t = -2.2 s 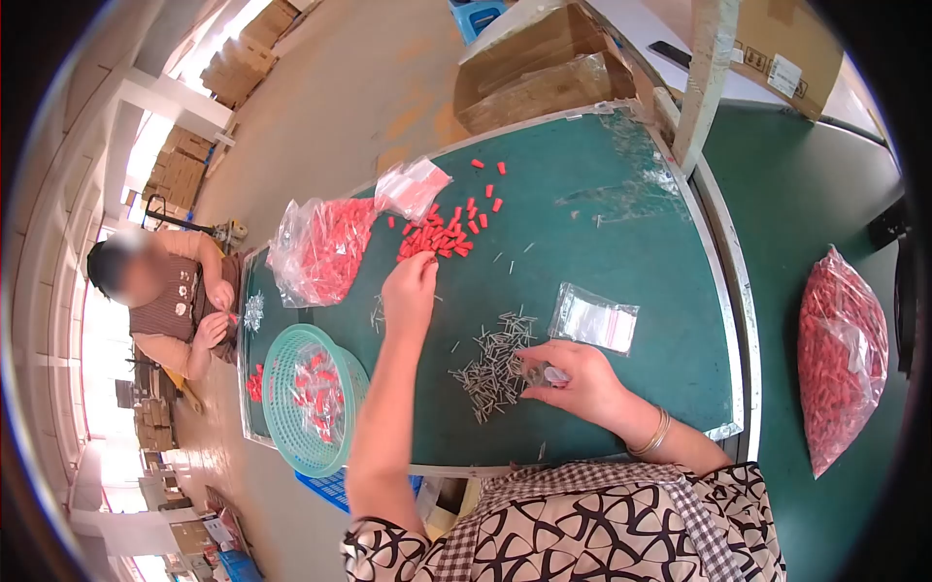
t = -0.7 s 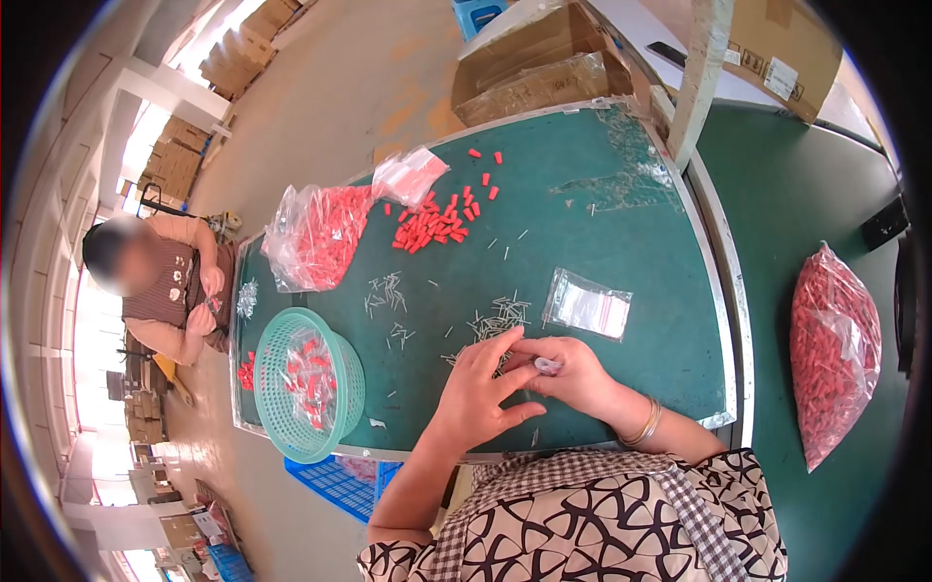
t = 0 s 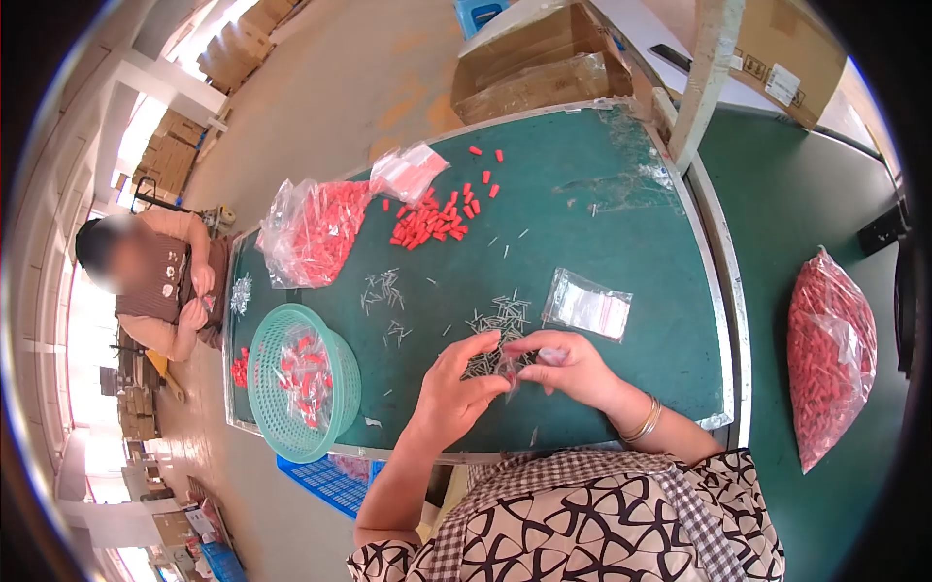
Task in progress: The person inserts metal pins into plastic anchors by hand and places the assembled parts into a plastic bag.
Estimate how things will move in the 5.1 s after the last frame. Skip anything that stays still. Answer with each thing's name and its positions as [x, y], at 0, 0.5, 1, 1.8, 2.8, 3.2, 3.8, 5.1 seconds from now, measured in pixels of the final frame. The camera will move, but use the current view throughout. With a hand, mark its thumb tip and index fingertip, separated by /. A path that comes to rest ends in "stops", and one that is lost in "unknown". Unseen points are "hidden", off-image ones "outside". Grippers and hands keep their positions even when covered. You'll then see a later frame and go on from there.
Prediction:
left hand: [498, 388]/[501, 380] [501, 385]/[506, 379] [489, 375]/[500, 365] [503, 366]/[503, 359] [504, 362]/[502, 357] [510, 361]/[507, 358] [507, 361]/[504, 359] [485, 347]/[488, 342]
right hand: [523, 367]/[508, 346] [520, 369]/[514, 365] [524, 368]/[518, 352] [527, 360]/[522, 351] [530, 359]/[529, 353] [527, 362]/[527, 355] [525, 360]/[525, 360] [560, 317]/[545, 302]

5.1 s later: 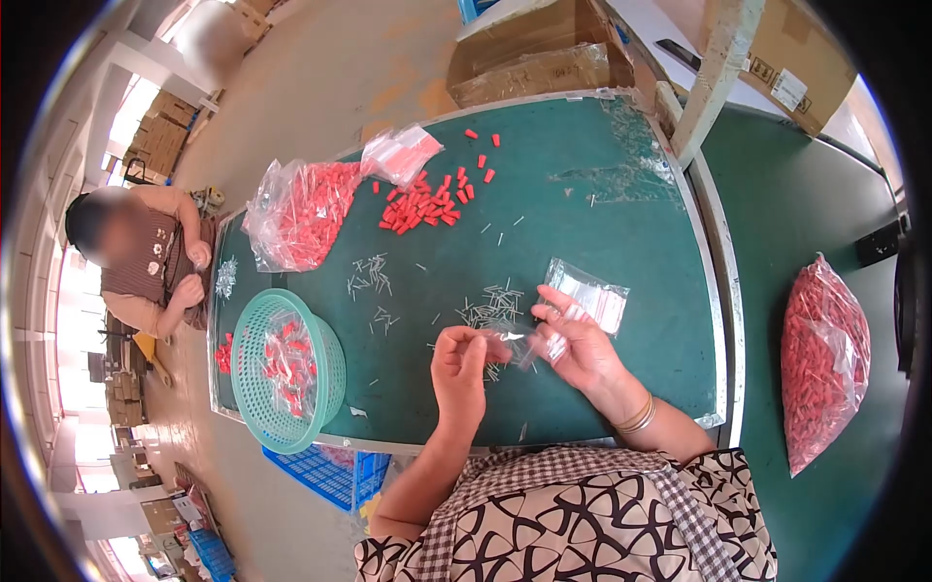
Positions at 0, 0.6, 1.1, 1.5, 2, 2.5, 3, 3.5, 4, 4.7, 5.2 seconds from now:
folded bundle of empty zip bags: [558, 336] [561, 335] [553, 342] [556, 343] [555, 344] [556, 344] [547, 351] [542, 357] [539, 359] [529, 371] [538, 358]
left hand: [477, 338]/[480, 334] [489, 346]/[486, 334] [505, 350]/[505, 341] [513, 352]/[512, 345] [508, 346]/[510, 339] [497, 340]/[490, 327] [504, 349]/[500, 344] [506, 351]/[506, 348] [503, 352]/[501, 345] [502, 359]/[490, 312] [451, 326]/[454, 312]
right hand: [555, 309]/[540, 294] [526, 335]/[521, 327] [521, 343]/[531, 352] [522, 342]/[532, 354] [522, 349]/[525, 354] [522, 351]/[524, 353] [521, 354]/[524, 350] [521, 359]/[527, 355] [525, 359]/[534, 355] [514, 386]/[500, 342] [509, 383]/[501, 342]

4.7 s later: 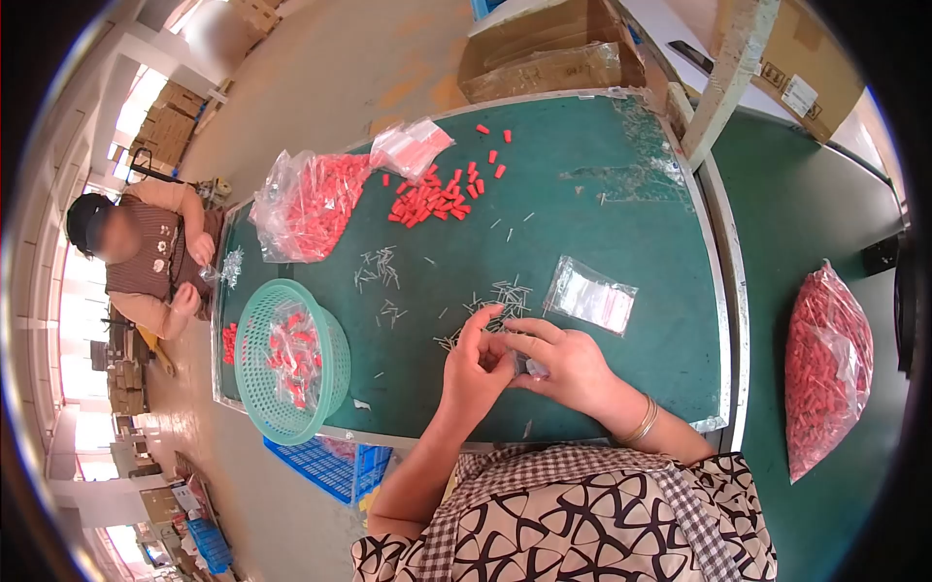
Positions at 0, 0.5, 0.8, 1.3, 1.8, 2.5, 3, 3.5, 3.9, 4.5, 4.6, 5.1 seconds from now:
small clear zip bag: [510, 351] [520, 354] [520, 354] [520, 353] [521, 352] [523, 348] [532, 351] [527, 349] [529, 341] stops
folded bundle of empty zip bags: [536, 368] [545, 356] [544, 355] [544, 355] [545, 353] [543, 351] [546, 352] [549, 352] [552, 348] stops
left hand: [509, 355]/[498, 308] [459, 321]/[462, 307] [467, 319]/[474, 312] [468, 311]/[468, 301] [466, 311]/[463, 307] [481, 329]/[475, 323] [522, 351]/[528, 338] [451, 256]/[452, 248] [459, 213]/[462, 208] [453, 225]/[453, 220] [447, 226]/[449, 223] [429, 216]/[433, 212]
right hand: [521, 383]/[508, 338] [516, 380]/[509, 338] [515, 378]/[508, 337] [516, 378]/[508, 338] [517, 375]/[510, 337] [518, 368]/[513, 330] [518, 368]/[515, 329] [521, 368]/[516, 327] [524, 365]/[519, 325] [525, 360]/[517, 323] stops

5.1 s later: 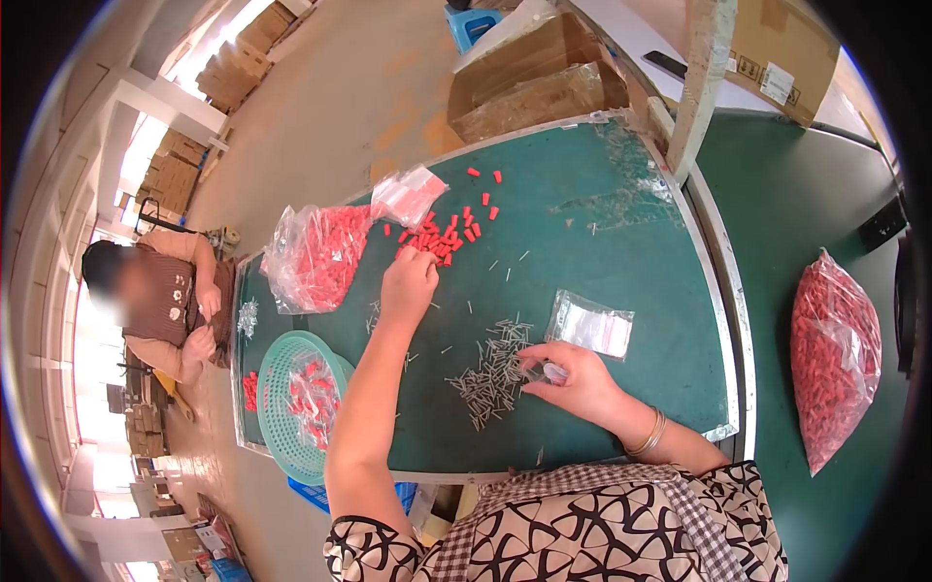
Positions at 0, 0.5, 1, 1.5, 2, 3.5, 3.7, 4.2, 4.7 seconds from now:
small clear zip bag: [533, 371] [533, 369] [537, 366] [537, 373] [532, 377] [296, 424] hidden hidden hidden
handful of red plastic anchors: hidden [445, 248] [502, 341] [518, 364] [534, 385] [299, 429] hidden hidden hidden
left hand: [430, 264]/[433, 259] [448, 266]/[447, 263] [497, 348]/[506, 337] [539, 374]/[538, 359] [517, 373]/[513, 365] [297, 425]/[285, 421] [489, 403]/[481, 388] [496, 370]/[496, 370] [484, 374]/[485, 373]
right hand: [529, 388]/[523, 355] [529, 389]/[521, 356] [532, 382]/[529, 346] [532, 385]/[527, 351] [535, 375]/[531, 350] [542, 360]/[517, 353] [546, 359]/[517, 350] [550, 348]/[532, 339] [526, 372]/[518, 358]

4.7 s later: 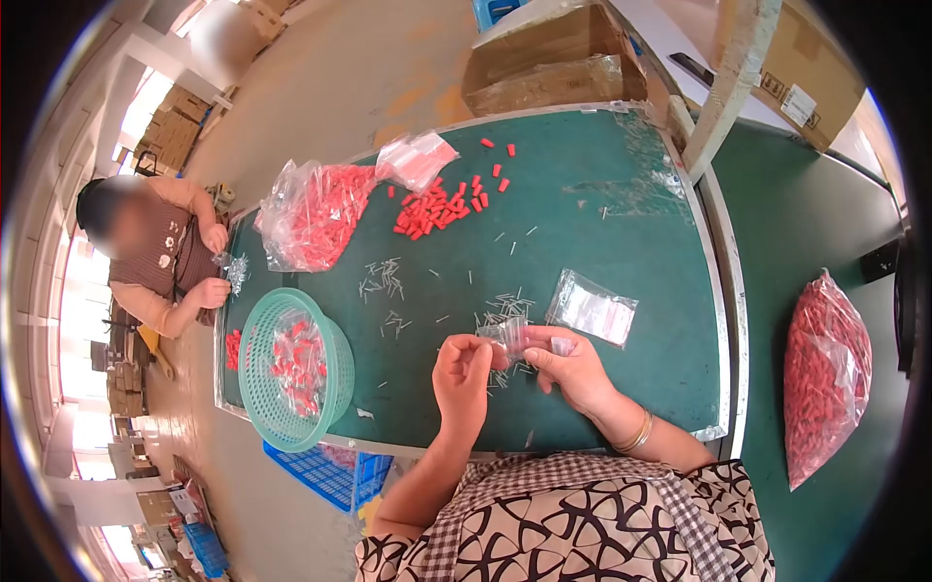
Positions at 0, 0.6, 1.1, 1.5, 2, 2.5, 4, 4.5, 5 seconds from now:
small clear zip bag: [505, 340] [529, 359] [519, 360] [522, 339] [531, 337] [517, 359] [532, 356] [539, 348] [539, 354]
folded bundle of empty zip bags: [562, 346] [561, 356] [563, 352] [559, 360] [552, 366] [538, 377] [556, 360] [562, 350] [564, 357]
handful of red plastic anchors: hidden hidden hidden hidden hidden hidden hidden [529, 338] [543, 357]
left hand: [483, 346]/[484, 345] [521, 358]/[522, 349] [509, 353]/[508, 348] [514, 356]/[508, 348] [510, 353]/[509, 349] [510, 356]/[504, 316] [463, 209]/[463, 204] [515, 344]/[527, 333] [464, 294]/[464, 284]
right hand: [527, 349]/[519, 334] [530, 354]/[539, 365] [532, 353]/[528, 356] [535, 357]/[540, 352] [536, 360]/[547, 358] [523, 393]/[513, 339] [524, 384]/[524, 336] [524, 373]/[528, 323] [524, 382]/[526, 331]

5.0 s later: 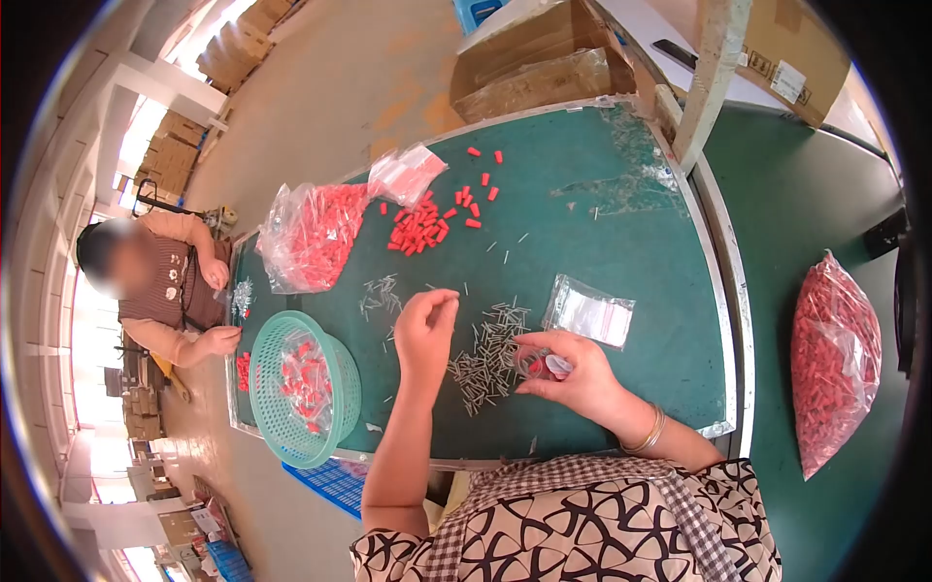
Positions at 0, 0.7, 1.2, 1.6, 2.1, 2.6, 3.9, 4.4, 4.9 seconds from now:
folded bundle of empty zip bags: [558, 365] [554, 368] [552, 372] [550, 376] [563, 355] [562, 360] [571, 353] [576, 349] [571, 344]
pinch of metal pins: hidden [491, 245] [504, 253] [513, 281] [530, 335] hidden hidden hidden hidden
left hand: [457, 308]/[456, 299] [485, 247]/[481, 242] [494, 254]/[488, 251] [511, 261]/[501, 255] [518, 340]/[518, 332] [539, 363]/[534, 348] [524, 352]/[524, 344] stops
right hand: [520, 392]/[518, 342] [521, 391]/[515, 342] [523, 392]/[517, 345] [519, 399]/[514, 351] [522, 380]/[526, 329] [536, 366]/[536, 321] [540, 354]/[540, 345] stops

